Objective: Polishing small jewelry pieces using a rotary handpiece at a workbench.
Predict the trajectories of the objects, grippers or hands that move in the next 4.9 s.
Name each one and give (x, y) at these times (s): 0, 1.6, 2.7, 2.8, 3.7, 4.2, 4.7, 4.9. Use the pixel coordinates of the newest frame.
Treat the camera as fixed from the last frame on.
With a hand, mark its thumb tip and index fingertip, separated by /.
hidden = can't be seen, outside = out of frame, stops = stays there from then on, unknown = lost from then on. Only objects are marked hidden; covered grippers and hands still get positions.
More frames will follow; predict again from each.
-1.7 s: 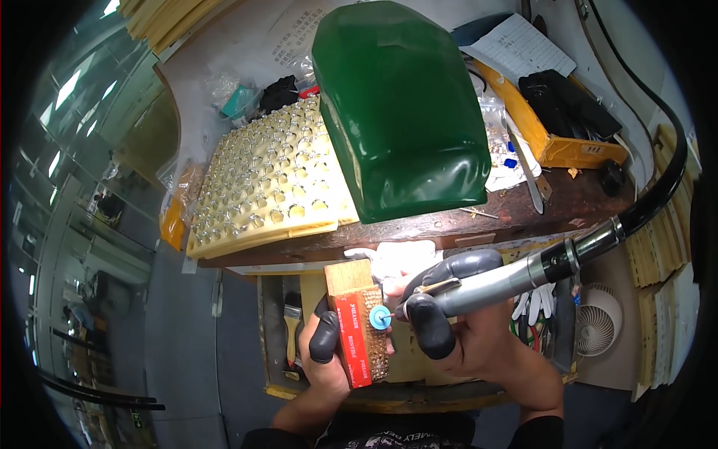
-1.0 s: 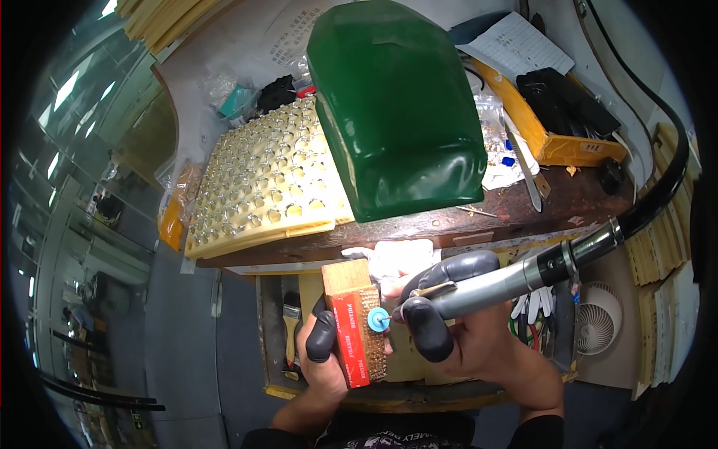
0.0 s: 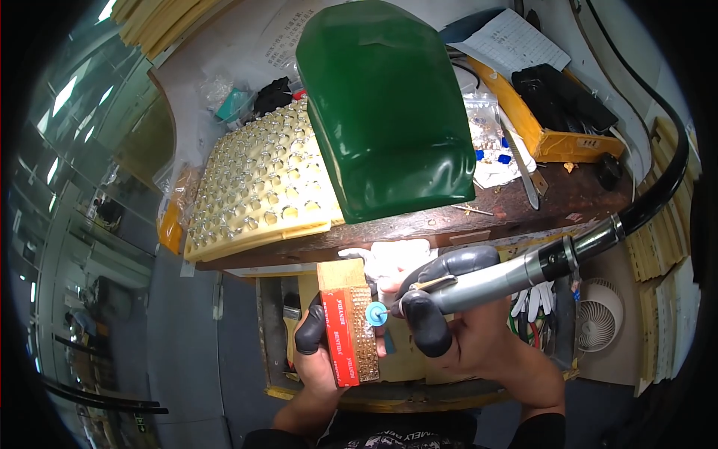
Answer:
silver rotary handpiece with blue wheel: (497, 281) (495, 275) (494, 266) (494, 266) (492, 268) (492, 266) (491, 273) (492, 274)
left hand: (299, 311)/(349, 286) (308, 317)/(347, 289) (316, 323)/(354, 290) (315, 323)/(355, 291) (321, 325)/(355, 291) (311, 321)/(353, 290) (312, 316)/(351, 289) (317, 323)/(351, 290)

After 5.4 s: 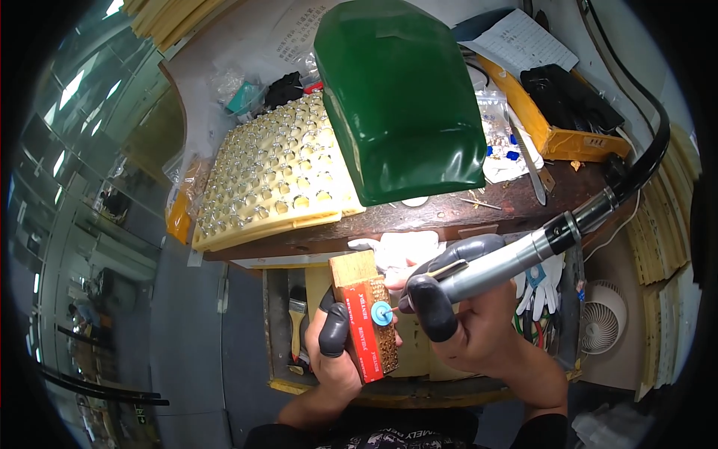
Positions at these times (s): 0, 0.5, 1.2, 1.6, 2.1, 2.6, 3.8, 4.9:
right hand: (419, 289)/(402, 281) (418, 291)/(402, 278) (419, 287)/(399, 278) (415, 291)/(397, 280) (418, 291)/(396, 279) (403, 301)/(403, 288) (419, 288)/(397, 272) (402, 293)/(411, 297)

